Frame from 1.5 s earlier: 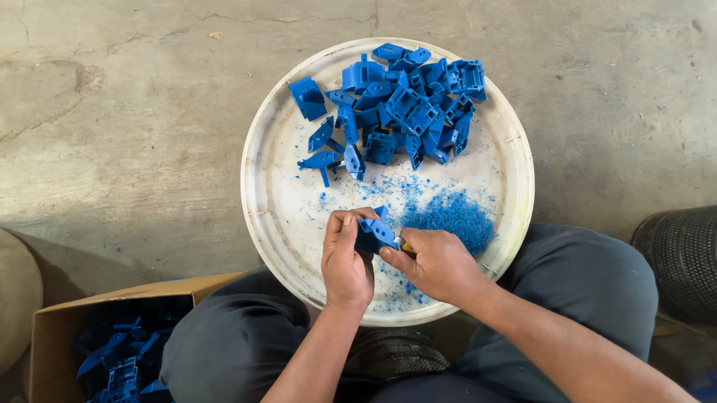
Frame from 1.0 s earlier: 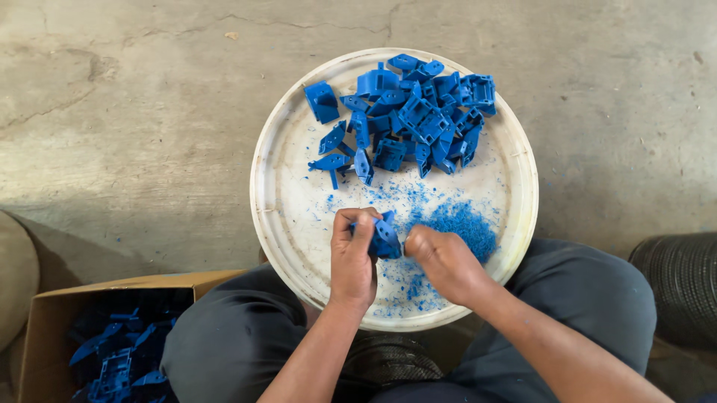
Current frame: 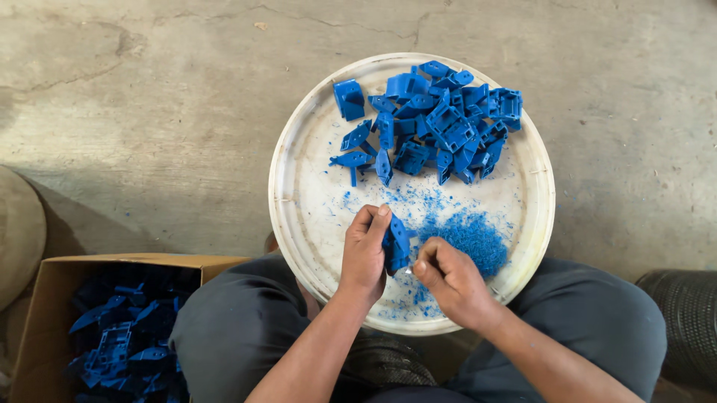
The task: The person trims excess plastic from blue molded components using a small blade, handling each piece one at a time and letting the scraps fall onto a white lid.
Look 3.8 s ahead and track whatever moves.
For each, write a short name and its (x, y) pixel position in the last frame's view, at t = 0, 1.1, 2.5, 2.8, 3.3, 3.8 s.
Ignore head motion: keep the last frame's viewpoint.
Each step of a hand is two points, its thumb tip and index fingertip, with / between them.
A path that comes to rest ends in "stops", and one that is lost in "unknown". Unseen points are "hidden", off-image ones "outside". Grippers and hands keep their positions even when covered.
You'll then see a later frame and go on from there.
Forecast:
yellow utility knife: (411, 270) (422, 244) (418, 254) (428, 250) (423, 254) (424, 257)
left hand: (382, 206)/(387, 223) (390, 210)/(386, 220) (403, 215)/(392, 227) (395, 216)/(388, 230) (407, 222)/(393, 235) (407, 216)/(399, 226)
right hand: (413, 264)/(422, 265) (398, 266)/(419, 242) (397, 271)/(417, 252) (401, 275)/(421, 248) (397, 280)/(420, 253) (395, 279)/(422, 260)

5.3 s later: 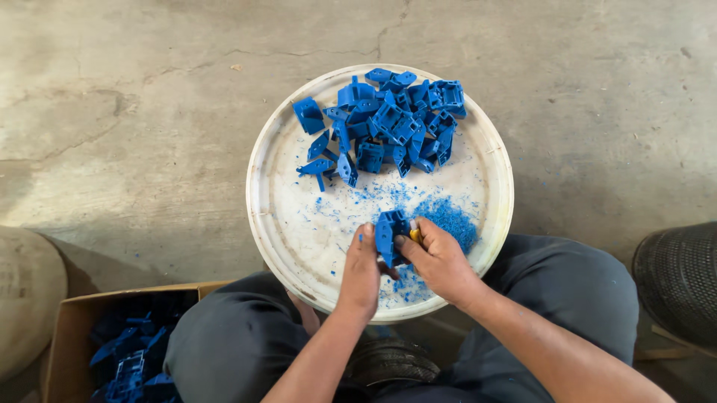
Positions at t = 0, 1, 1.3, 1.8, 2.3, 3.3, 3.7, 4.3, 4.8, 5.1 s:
blue molded plastic component: (391, 236) (361, 243) (366, 245) (359, 241) (359, 241) (355, 241) (371, 228) (377, 230) (363, 242) (363, 246)
yellow utility knife: (416, 234) (383, 262) (381, 264) (382, 259) (382, 248) (381, 262) (403, 243) (408, 248) (385, 261) (379, 269)
left hand: (366, 228)/(387, 235) (358, 224)/(353, 228) (361, 225)/(355, 229) (352, 223)/(348, 227) (351, 222)/(348, 227) (348, 224)/(343, 227) (369, 219)/(361, 205) (367, 216)/(362, 218) (356, 225)/(354, 228) (353, 230)/(350, 233)
right hand: (398, 241)/(407, 245) (388, 271)/(379, 275) (384, 272)/(371, 275) (386, 274)/(384, 265) (387, 263)/(383, 248) (388, 276)/(386, 263) (407, 253)/(398, 248) (413, 262)/(407, 246) (393, 272)/(391, 261) (388, 280)/(379, 268)

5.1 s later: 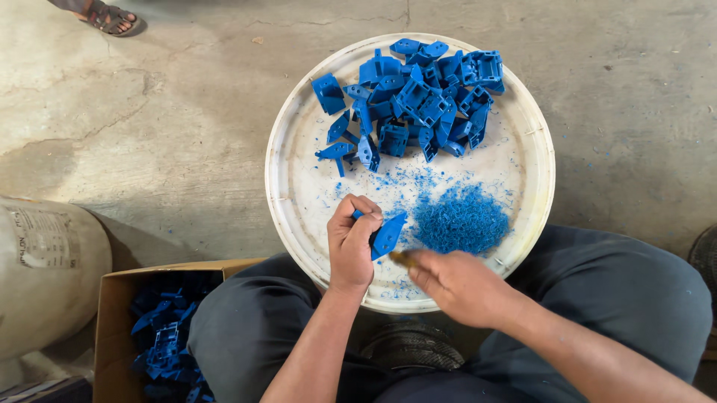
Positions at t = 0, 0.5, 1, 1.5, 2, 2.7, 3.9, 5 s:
blue molded plastic component: (384, 234) (384, 236) (390, 220) (406, 226) (400, 238) stops
yellow utility knife: (402, 259) (408, 251) (440, 220) (454, 212) (426, 252) (422, 252) (426, 239) (430, 242)
left hand: (374, 218)/(371, 221) (375, 221)/(372, 224) (377, 208)/(376, 212) (421, 256)/(414, 212) (422, 277)/(419, 227) (421, 273)/(421, 236) (438, 252)/(412, 220) (429, 262)/(411, 220)
right hand: (411, 271)/(402, 257) (416, 266)/(409, 249) (432, 239)/(439, 238) (444, 231)/(438, 223) (433, 260)/(432, 246) (428, 262)/(433, 247) (441, 250)/(432, 232) (434, 250)/(434, 238)

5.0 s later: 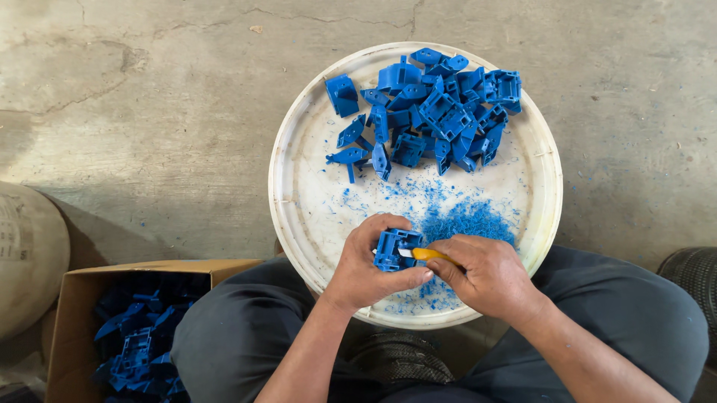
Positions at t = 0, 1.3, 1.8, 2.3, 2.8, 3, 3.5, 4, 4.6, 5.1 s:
left hand: (427, 278)/(410, 232) (411, 261)/(409, 231) (416, 264)/(410, 233) (435, 261)/(409, 231) (439, 268)/(408, 231) (441, 266)/(408, 232) (435, 258)/(412, 235) (435, 261)/(406, 228) (433, 267)/(409, 230) (427, 268)/(410, 231)
right hand: (430, 264)/(430, 250) (430, 254)/(433, 253) (427, 259)/(423, 242) (438, 255)/(429, 233) (435, 252)/(432, 253) (438, 258)/(428, 253) (428, 261)/(427, 263) (436, 259)/(426, 242) (436, 258)/(428, 234) (433, 255)/(428, 244)

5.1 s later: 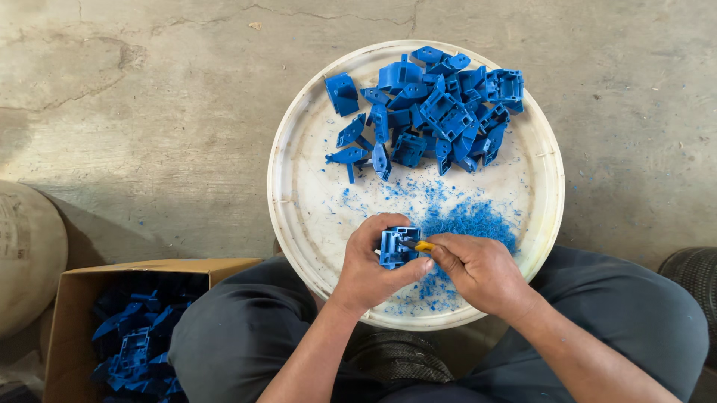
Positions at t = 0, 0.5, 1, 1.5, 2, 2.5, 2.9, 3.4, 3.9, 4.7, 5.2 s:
yellow utility knife: (423, 246) (421, 248) (420, 249) (422, 248) (421, 246) (421, 256) (420, 257) (425, 258) (420, 260) stops
left hand: (427, 266)/(410, 229) (426, 268)/(410, 231) (425, 264)/(409, 228) (429, 263)/(411, 229) (429, 262)/(412, 230) (424, 271)/(414, 238) (422, 274)/(412, 237) (420, 279)/(417, 239) (424, 275)/(416, 234) (426, 279)/(415, 236) (423, 281)/(415, 241)
right hand: (434, 253)/(428, 242) (430, 252)/(428, 254) (429, 254)/(423, 245) (432, 260)/(426, 234) (433, 258)/(426, 235) (431, 260)/(427, 264) (428, 261)/(421, 252) (429, 268)/(431, 248) (426, 269)/(425, 249) (429, 263)/(429, 255) (426, 270)/(426, 261)

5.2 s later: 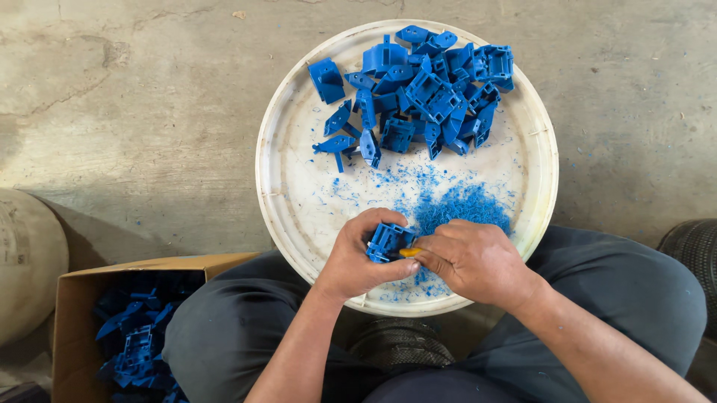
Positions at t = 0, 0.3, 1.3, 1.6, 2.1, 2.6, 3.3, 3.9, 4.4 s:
blue molded plastic component: (390, 242) (390, 244) (366, 248) (433, 213) (438, 210) (441, 198) (445, 183) (390, 254) (400, 247)
yellow utility knife: (410, 253) (413, 252) (460, 209) (483, 190) (490, 180) (491, 201) (493, 228) (445, 257) (438, 262)
left hand: (415, 269)/(406, 230) (416, 272)/(405, 229) (354, 250)/(360, 236) (434, 239)/(425, 198) (441, 230)/(429, 197) (474, 217)/(444, 176) (444, 183)/(443, 169) (395, 238)/(400, 218) (407, 238)/(410, 221)
right hand: (418, 259)/(419, 250) (420, 257)/(420, 252) (469, 220)/(461, 212) (452, 196)/(446, 181) (474, 193)/(475, 174) (437, 186)/(438, 182) (486, 185)/(472, 194) (455, 268)/(440, 247) (419, 273)/(424, 255)

